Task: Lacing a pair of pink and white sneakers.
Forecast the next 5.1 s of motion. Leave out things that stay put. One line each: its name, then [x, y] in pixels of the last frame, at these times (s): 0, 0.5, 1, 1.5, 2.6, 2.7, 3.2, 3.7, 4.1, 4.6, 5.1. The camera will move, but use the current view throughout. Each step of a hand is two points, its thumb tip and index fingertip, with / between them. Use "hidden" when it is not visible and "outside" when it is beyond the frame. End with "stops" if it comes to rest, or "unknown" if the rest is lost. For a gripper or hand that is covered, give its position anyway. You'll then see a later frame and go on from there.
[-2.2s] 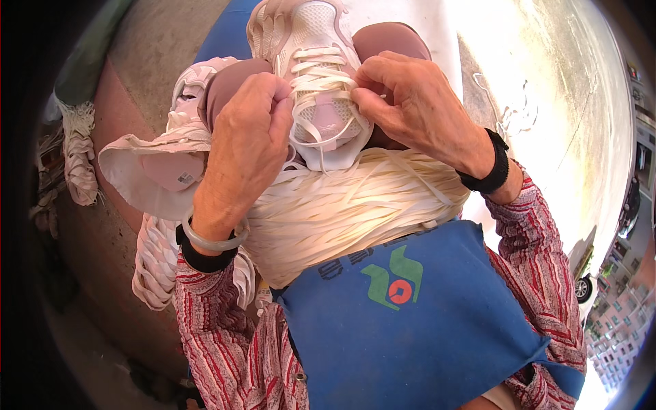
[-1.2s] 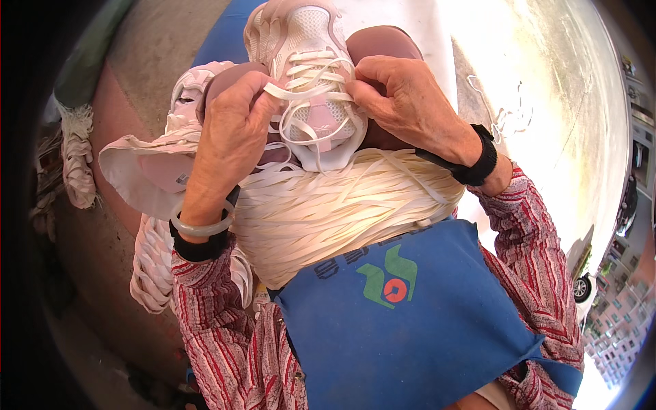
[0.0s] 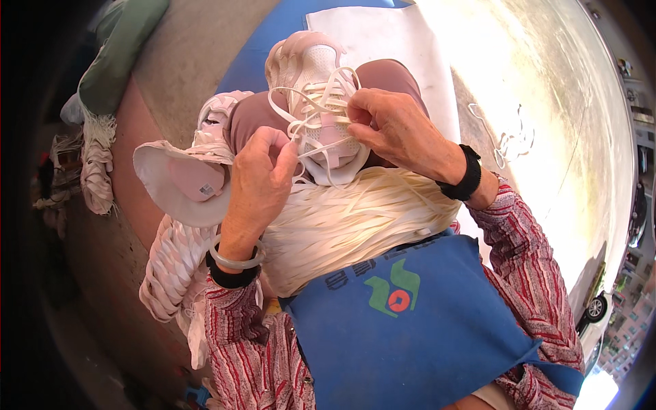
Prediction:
flat cream shoelace: [320, 108] [318, 104] [317, 109] [317, 112] [323, 111] [322, 114] [315, 112] [314, 103] [304, 110] stops
left hand: [294, 147]/[288, 150] [285, 149]/[287, 143] [301, 161]/[298, 162] [315, 165]/[310, 180] [269, 128]/[271, 148] [261, 137]/[258, 152] [356, 182]/[350, 179] [287, 128]/[280, 119] [286, 116]/[284, 119] [293, 122]/[294, 125] [288, 105]/[290, 109]
right hand: [352, 125]/[361, 117] [357, 106]/[355, 106] [362, 120]/[356, 114] [373, 109]/[363, 105] [377, 111]/[364, 109] [381, 99]/[371, 89] [352, 117]/[350, 106] [344, 94]/[343, 88] [321, 122]/[325, 115] [317, 117]/[325, 116] [321, 130]/[327, 128]

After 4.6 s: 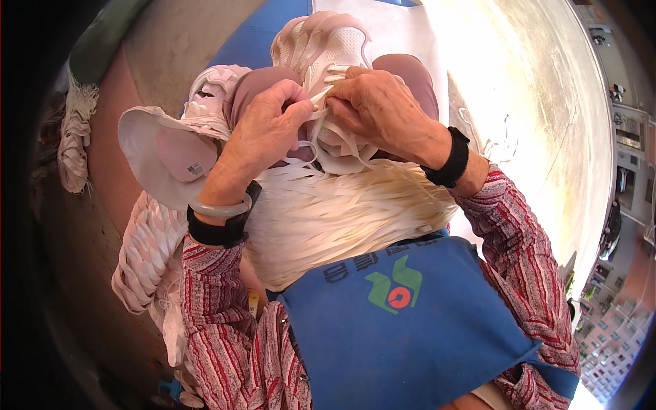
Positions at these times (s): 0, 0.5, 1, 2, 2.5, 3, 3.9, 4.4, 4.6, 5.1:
flat cream shoelace: [321, 98] [322, 95] [333, 111] [334, 103] [345, 96] [339, 99] [349, 98] [343, 98] stops
left hand: [307, 104]/[306, 108] [306, 85]/[305, 90] [313, 92]/[310, 89] [330, 87]/[322, 89] [299, 91]/[295, 117] [306, 135]/[304, 137] [313, 99]/[302, 95] [318, 152]/[334, 129] [311, 147]/[326, 132] [342, 141]/[331, 164]
right hand: [334, 103]/[340, 103] [336, 117]/[340, 116] [330, 72]/[346, 81] [324, 59]/[317, 49] [368, 119]/[373, 105] [371, 124]/[379, 113] [390, 109]/[388, 111] [368, 145]/[364, 135] [370, 151]/[369, 144] [380, 190]/[372, 183]

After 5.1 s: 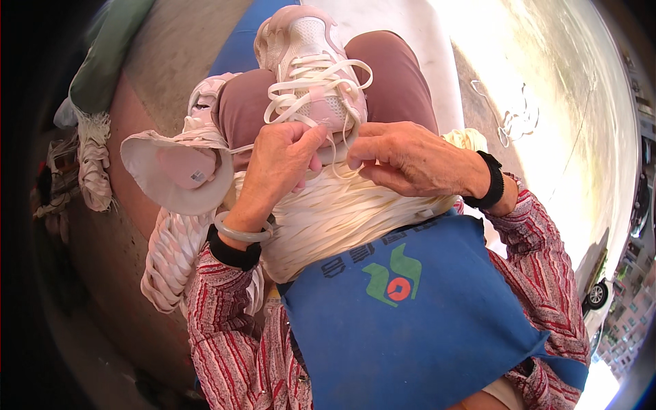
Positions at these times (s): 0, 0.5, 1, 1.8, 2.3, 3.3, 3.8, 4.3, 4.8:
flat cream shoelace: [316, 88] [311, 90] [312, 87] [329, 83] [314, 83] [312, 90] [328, 80] [310, 89] [311, 86]
left hand: [325, 128]/[320, 152] [261, 157]/[267, 166] [287, 113]/[284, 109] [314, 123]/[306, 125] [335, 136]/[331, 134] [278, 114]/[278, 108] [300, 86]/[300, 88] [227, 66]/[252, 74] [304, 211]/[283, 205]
right hand: [368, 173]/[360, 166] [347, 99]/[361, 99] [368, 76]/[359, 86] [404, 101]/[403, 94] [355, 85]/[361, 87] [370, 38]/[360, 39] [352, 60]/[347, 64] [356, 68]/[349, 68] [399, 62]/[401, 67]

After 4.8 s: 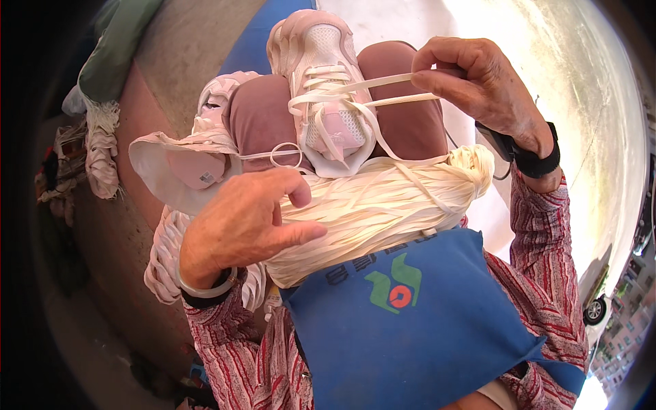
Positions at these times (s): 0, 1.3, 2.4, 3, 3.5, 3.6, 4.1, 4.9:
left hand: [317, 216]/[296, 209] [312, 77]/[297, 97] [247, 145]/[243, 171] [265, 142]/[264, 149] [241, 142]/[238, 139] [247, 144]/[244, 139] [316, 144]/[314, 134] [317, 113]/[324, 97]
right hand: [418, 76]/[419, 81] [457, 26]/[460, 32] [523, 44]/[510, 72] [529, 33]/[549, 130] [462, 94]/[461, 86] [464, 81]/[461, 68] [374, 105]/[370, 88] [366, 116]/[367, 100]

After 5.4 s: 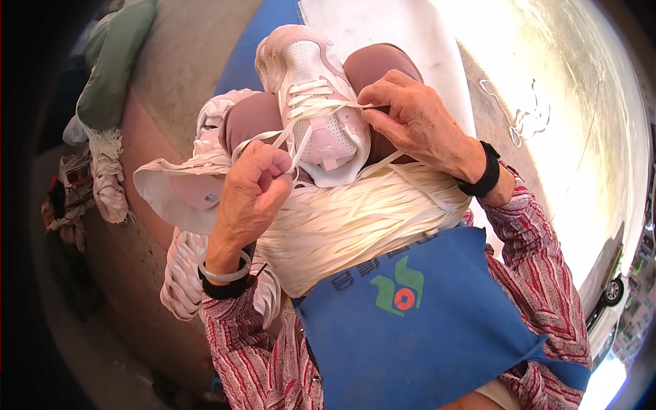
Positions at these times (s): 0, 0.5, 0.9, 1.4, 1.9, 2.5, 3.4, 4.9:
flat cream shoelace: [316, 107] [302, 116] [298, 119] [300, 120] [303, 117] [311, 109] [314, 110] [300, 119]
left hand: [285, 175]/[286, 170] [258, 231]/[265, 243] [361, 242]/[353, 249] [344, 274]/[337, 282] [312, 326]/[307, 328] [241, 164]/[232, 136] [279, 134]/[273, 129] [263, 137]/[261, 129]
right hand: [366, 115]/[363, 101] [341, 121]/[336, 111] [339, 175]/[308, 162] [354, 114]/[348, 96] [360, 105]/[357, 96] [371, 103]/[371, 98] [371, 97]/[367, 92] [399, 293]/[415, 243]

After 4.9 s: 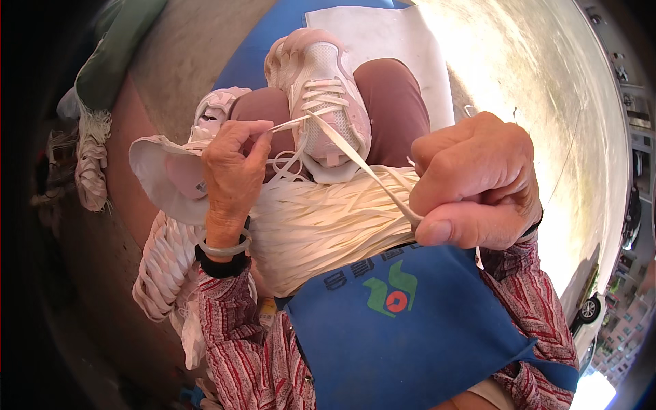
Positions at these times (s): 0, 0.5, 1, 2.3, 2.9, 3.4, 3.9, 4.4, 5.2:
flat cream shoelace: [318, 113] [337, 102] [316, 117] [309, 123] [298, 115] [314, 124] [321, 121] [327, 130] [314, 109]
left hand: [267, 131]/[266, 124] [308, 150]/[326, 126] [297, 194]/[308, 153] [82, 247]/[94, 240] [261, 138]/[281, 150] [256, 130]/[272, 131] [270, 131]/[284, 109] [291, 136]/[289, 132] [282, 125]/[281, 129]
right hand: [420, 266]/[427, 227] [325, 308]/[341, 282] [356, 309]/[340, 296] [369, 132]/[375, 143] [310, 134]/[322, 130] [385, 182]/[384, 182] [449, 275]/[441, 283] [494, 218]/[480, 236] [314, 139]/[314, 129]

